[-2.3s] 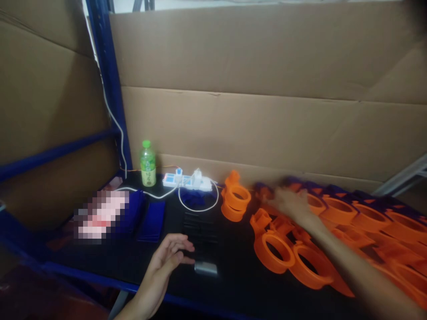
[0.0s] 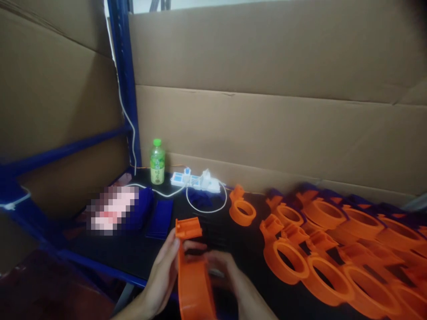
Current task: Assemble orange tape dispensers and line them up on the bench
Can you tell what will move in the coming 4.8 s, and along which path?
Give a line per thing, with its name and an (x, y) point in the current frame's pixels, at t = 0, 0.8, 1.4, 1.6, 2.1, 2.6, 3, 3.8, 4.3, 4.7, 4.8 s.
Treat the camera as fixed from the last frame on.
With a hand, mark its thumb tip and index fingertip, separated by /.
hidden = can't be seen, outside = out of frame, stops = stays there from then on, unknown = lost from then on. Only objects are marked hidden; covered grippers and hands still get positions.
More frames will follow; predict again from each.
orange tape dispenser frame: (193, 271) (190, 258) (182, 272) (182, 271) (178, 276) (179, 277) (178, 276) (179, 277) (184, 286) (185, 284) (182, 282)
silver metal blade: hidden hidden hidden hidden hidden (214, 265) (220, 237) (214, 242) (208, 241) (197, 234) (197, 231)
left hand: (179, 236)/(191, 227) (187, 216)/(195, 218) (187, 228)/(193, 233) (187, 228)/(192, 235) (185, 232)/(194, 237) (185, 232)/(193, 238) (186, 231)/(196, 234) (187, 233)/(195, 236) (196, 243)/(203, 239) (193, 240)/(200, 240) (189, 237)/(197, 238)
right hand: (206, 316)/(203, 257) (222, 270)/(218, 276) (220, 272)/(218, 280) (223, 274)/(220, 280) (225, 275)/(220, 277) (226, 263)/(224, 267) (228, 238)/(226, 241) (219, 238)/(218, 245) (216, 240)/(216, 245) (205, 229)/(205, 234) (208, 222)/(205, 227)

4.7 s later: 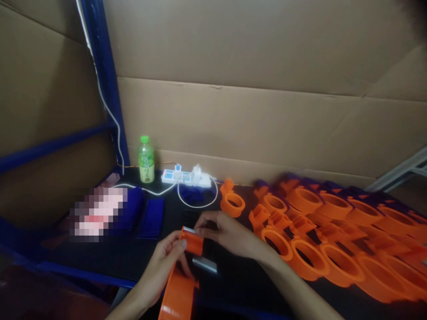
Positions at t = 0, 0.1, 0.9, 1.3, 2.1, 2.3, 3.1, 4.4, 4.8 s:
orange tape dispenser frame: (180, 281) (177, 279) (172, 274) (173, 273) (182, 280) (179, 281) (174, 282) (179, 283) (177, 283)
silver metal blade: (190, 230) (190, 228) (182, 222) (179, 220) (176, 224) (172, 225) (178, 228) (169, 223) (169, 224)
black plastic strip: hidden hidden (196, 209) (195, 209) (179, 230) (175, 230) (179, 234) (171, 229) (170, 229)
small blue clip: hidden hidden hidden hidden hidden hidden (196, 194) (180, 233) (179, 232)
left hand: (186, 238)/(193, 236) (182, 234)/(190, 235) (177, 229)/(184, 232) (175, 228)/(181, 230) (180, 233)/(182, 226) (177, 231)/(180, 227) (178, 234)/(179, 229) (171, 230)/(169, 227) (169, 231)/(168, 227)
right hand: (198, 225)/(198, 230) (200, 218)/(198, 223) (197, 210)/(194, 209) (199, 211)/(197, 207) (189, 231)/(182, 225) (186, 233)/(178, 225) (197, 201)/(192, 199) (188, 237)/(182, 232) (187, 237)/(181, 232)

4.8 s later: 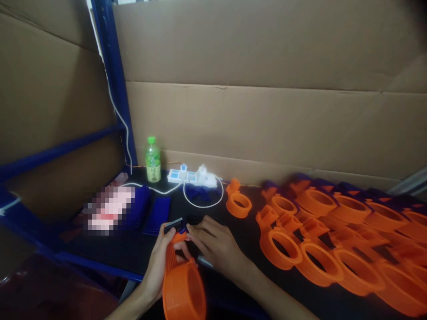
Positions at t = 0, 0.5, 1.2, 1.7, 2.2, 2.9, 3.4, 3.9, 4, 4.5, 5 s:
orange tape dispenser frame: (182, 279) (180, 280) (199, 259) (182, 270) (173, 271) (177, 278) (188, 278) (191, 283) (191, 283) (198, 280) (186, 265)
small blue clip: (183, 230) (182, 230) (190, 209) hidden hidden hidden hidden hidden hidden hidden hidden
blue plastic cover: (157, 215) (157, 215) (157, 215) (157, 215) (160, 208) (186, 236) (188, 237) (187, 244) (188, 243) (190, 254) (208, 280)
left hand: (174, 229)/(174, 225) (175, 228)/(170, 223) (174, 227)/(187, 218) (170, 226)/(184, 231) (165, 226)/(186, 232) (168, 231)/(190, 234) (169, 234)/(182, 235) (173, 236)/(179, 223) (174, 238)/(178, 225) (177, 257)/(171, 225) (187, 303)/(191, 250)
right hand: (192, 235)/(185, 230) (190, 237)/(182, 231) (201, 218)/(194, 212) (174, 195)/(173, 183) (170, 195)/(171, 174) (180, 237)/(169, 216) (187, 246)/(180, 217) (187, 250)/(182, 224) (188, 249)/(182, 224) (195, 240)/(190, 229) (203, 252)/(199, 245)

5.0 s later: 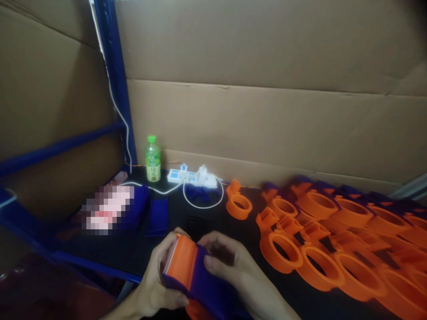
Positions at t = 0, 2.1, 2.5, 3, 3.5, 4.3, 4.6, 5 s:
orange tape dispenser frame: (187, 271) (289, 192) (294, 199) stops
orange tape dispenser frame: (238, 203) (238, 203) (239, 202) (193, 272) (174, 275) (180, 284) (180, 286) (184, 288)
silver metal blade: hidden hidden hidden hidden hidden (216, 254) (215, 256) (206, 245)
blue plastic cover: (208, 286) (285, 179) (297, 182) stops
left hand: (186, 308)/(191, 253) (183, 234)/(191, 233) (184, 233)/(191, 233) (174, 233)/(186, 224) (170, 226)/(188, 237) (185, 236)/(193, 234) (188, 241)/(196, 238) (191, 244)/(198, 242)
right hand: (203, 256)/(199, 247) (274, 193)/(283, 184) (237, 209)/(236, 189) outside/(194, 246) (223, 274)/(207, 265) (218, 242)/(222, 255) (216, 242)/(219, 254) (209, 243)/(209, 246)

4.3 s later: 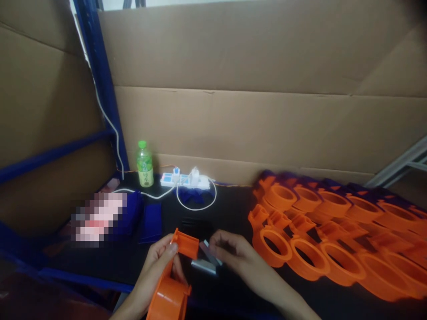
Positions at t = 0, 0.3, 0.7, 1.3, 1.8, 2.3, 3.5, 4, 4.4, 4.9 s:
orange tape dispenser frame: (170, 285) (171, 287) (177, 289) (176, 284) (165, 282) (165, 284) (179, 287) (170, 280) (171, 284) (170, 285)
silver metal blade: (209, 253) (208, 255) (199, 245) (188, 235) (178, 227) (178, 228) (181, 232) (175, 226) (175, 230) (175, 231)
black plastic strip: hidden hidden hidden hidden hidden (199, 250) (182, 238) (176, 233) (176, 237) (177, 238)
left hand: (178, 238)/(187, 235) (181, 243)/(190, 239) (184, 245)/(192, 243) (182, 240)/(190, 242) (171, 232)/(179, 239) (171, 232)/(180, 243) (182, 241)/(187, 235) (172, 233)/(180, 233) (169, 232)/(177, 234) (172, 232)/(180, 239)
right hand: (210, 241)/(214, 253) (208, 242)/(212, 252) (202, 243)/(203, 246) (190, 221)/(191, 228) (211, 228)/(210, 228) (201, 255)/(198, 250) (195, 242)/(188, 235) (205, 197)/(202, 191) (210, 195)/(211, 189) (208, 196)/(210, 190)

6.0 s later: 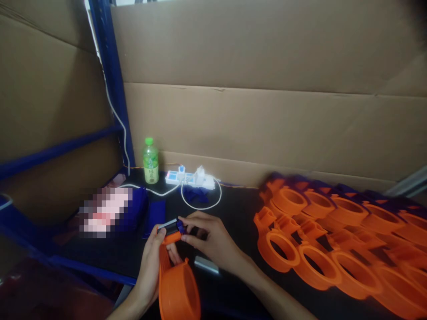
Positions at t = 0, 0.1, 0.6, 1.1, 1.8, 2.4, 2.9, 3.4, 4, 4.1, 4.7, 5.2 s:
orange tape dispenser frame: (177, 279) (177, 279) (178, 281) (181, 279) (183, 278) (176, 282) (176, 280) (181, 278) (180, 279) (179, 279) (179, 286) (177, 289)
small blue clip: (181, 227) (182, 222) (182, 224) (184, 225) (183, 227) (181, 229) (180, 228) (180, 226) (179, 228) (179, 228) (180, 236) (177, 240)
left hand: (167, 229)/(167, 227) (167, 228)/(168, 226) (169, 229)/(168, 226) (167, 227)/(168, 225) (169, 229)/(172, 232) (168, 228)/(169, 232) (165, 226)/(166, 227) (166, 226)/(167, 222) (165, 227)/(168, 223) (165, 228)/(169, 223) (168, 231)/(170, 224) (175, 238)/(174, 235)
right hand: (184, 234)/(177, 219) (188, 226)/(181, 216) (188, 225)/(182, 219) (191, 225)/(184, 213) (187, 231)/(177, 216) (185, 244)/(176, 215) (191, 236)/(174, 219) (189, 231)/(180, 219) (187, 235)/(178, 223) (187, 236)/(178, 225) (187, 242)/(181, 232) (185, 244)/(180, 229)

